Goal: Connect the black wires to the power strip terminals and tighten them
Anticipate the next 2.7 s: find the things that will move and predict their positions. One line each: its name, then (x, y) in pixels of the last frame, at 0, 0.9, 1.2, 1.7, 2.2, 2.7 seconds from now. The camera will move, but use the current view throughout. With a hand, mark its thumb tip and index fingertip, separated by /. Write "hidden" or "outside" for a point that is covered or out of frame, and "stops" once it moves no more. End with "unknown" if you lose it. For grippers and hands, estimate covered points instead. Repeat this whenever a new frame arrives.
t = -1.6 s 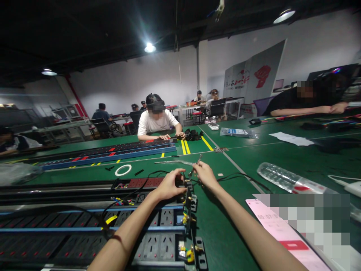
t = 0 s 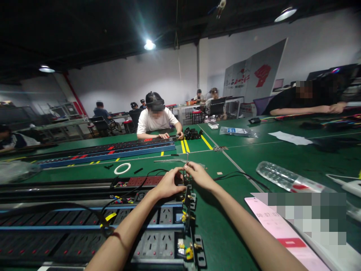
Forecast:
small silver metal wrench: (187, 167) (195, 167) (205, 161) (205, 168) (205, 177) (204, 176)
right hand: (184, 166)/(185, 171) (195, 165)/(193, 171) (205, 160)/(201, 167) (217, 191)/(210, 184) (222, 196)/(212, 189) (217, 194)/(210, 187)

